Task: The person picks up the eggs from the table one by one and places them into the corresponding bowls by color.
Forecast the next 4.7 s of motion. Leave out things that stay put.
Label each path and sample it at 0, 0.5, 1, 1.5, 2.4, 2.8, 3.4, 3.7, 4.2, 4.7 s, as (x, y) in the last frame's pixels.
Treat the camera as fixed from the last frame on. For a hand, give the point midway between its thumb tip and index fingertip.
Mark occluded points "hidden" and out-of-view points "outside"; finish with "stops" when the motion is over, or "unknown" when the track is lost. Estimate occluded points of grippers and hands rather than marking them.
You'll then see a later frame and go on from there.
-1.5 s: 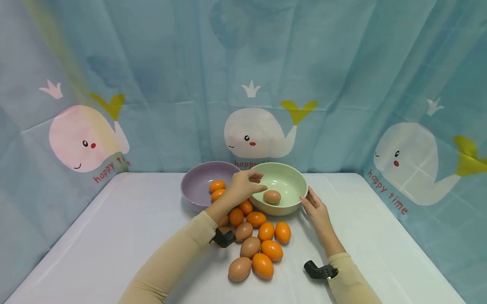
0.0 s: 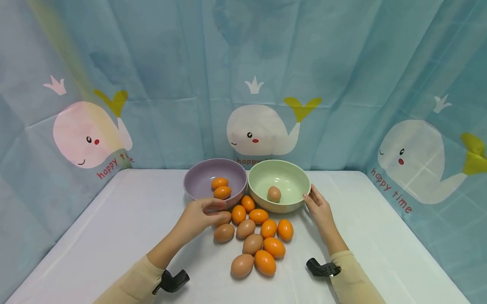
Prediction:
brown egg: (224, 233) (224, 233) (224, 233) (224, 233) (226, 236) (227, 236) (228, 229) (230, 222) (234, 214) (236, 194)
left hand: (221, 211) (220, 224) (218, 228) (217, 231) (221, 237) (222, 238) (222, 230) (226, 222) (230, 214) (233, 195)

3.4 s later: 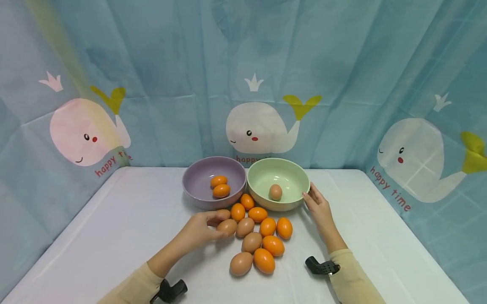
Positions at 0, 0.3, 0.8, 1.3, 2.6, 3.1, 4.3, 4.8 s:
brown egg: (227, 228) (229, 221) (233, 212) (236, 193) (263, 171) (265, 169) (270, 175) (270, 178)
left hand: (221, 229) (225, 221) (229, 213) (232, 194) (259, 170) (262, 168) (267, 175) (267, 179)

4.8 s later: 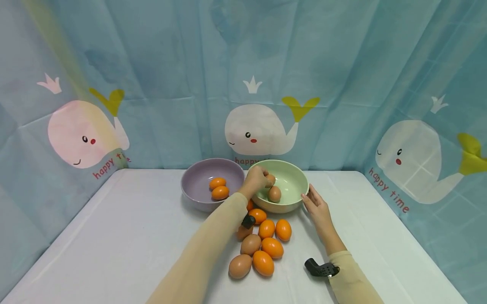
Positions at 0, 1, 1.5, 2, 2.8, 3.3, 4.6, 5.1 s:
brown egg: (269, 180) (269, 188) (268, 192) stops
left hand: (266, 181) (266, 189) (265, 180) (257, 170) (233, 190) (218, 202) (207, 223) (211, 223)

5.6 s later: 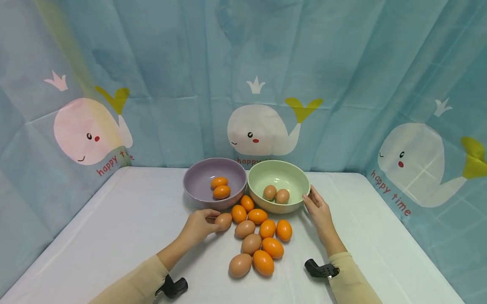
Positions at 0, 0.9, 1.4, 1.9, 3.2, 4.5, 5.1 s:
brown egg: (223, 222) (229, 217) (242, 205) (254, 193) (268, 177) (271, 177) (270, 182)
left hand: (216, 224) (223, 219) (237, 206) (250, 194) (266, 178) stops

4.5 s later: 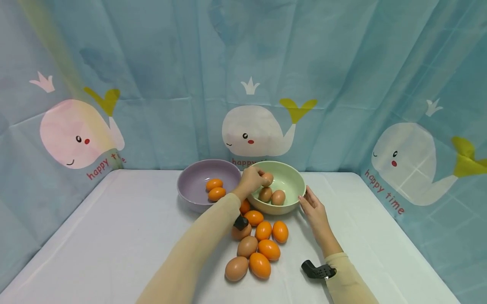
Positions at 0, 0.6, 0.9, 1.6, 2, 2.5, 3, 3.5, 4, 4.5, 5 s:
brown egg: (266, 178) (265, 183) (265, 185) (265, 189) (260, 185) stops
left hand: (262, 180) (261, 183) (262, 186) (260, 188) (257, 178) (250, 193) (237, 219) (233, 238) (234, 251) (237, 258) (235, 263)

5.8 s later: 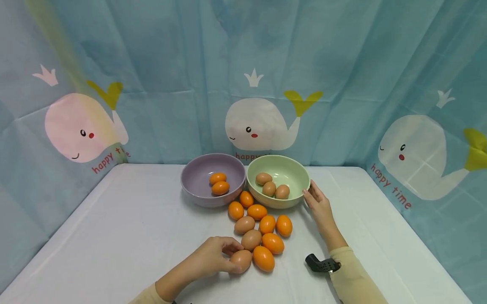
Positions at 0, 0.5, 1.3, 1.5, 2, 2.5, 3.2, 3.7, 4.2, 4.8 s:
brown egg: (240, 262) (239, 250) (249, 210) (254, 203) (258, 189) (264, 182) (265, 177) (264, 178) (267, 182) (269, 187)
left hand: (238, 266) (237, 253) (246, 210) (252, 203) (256, 189) (262, 182) (264, 178) (262, 178) (264, 183) (264, 190)

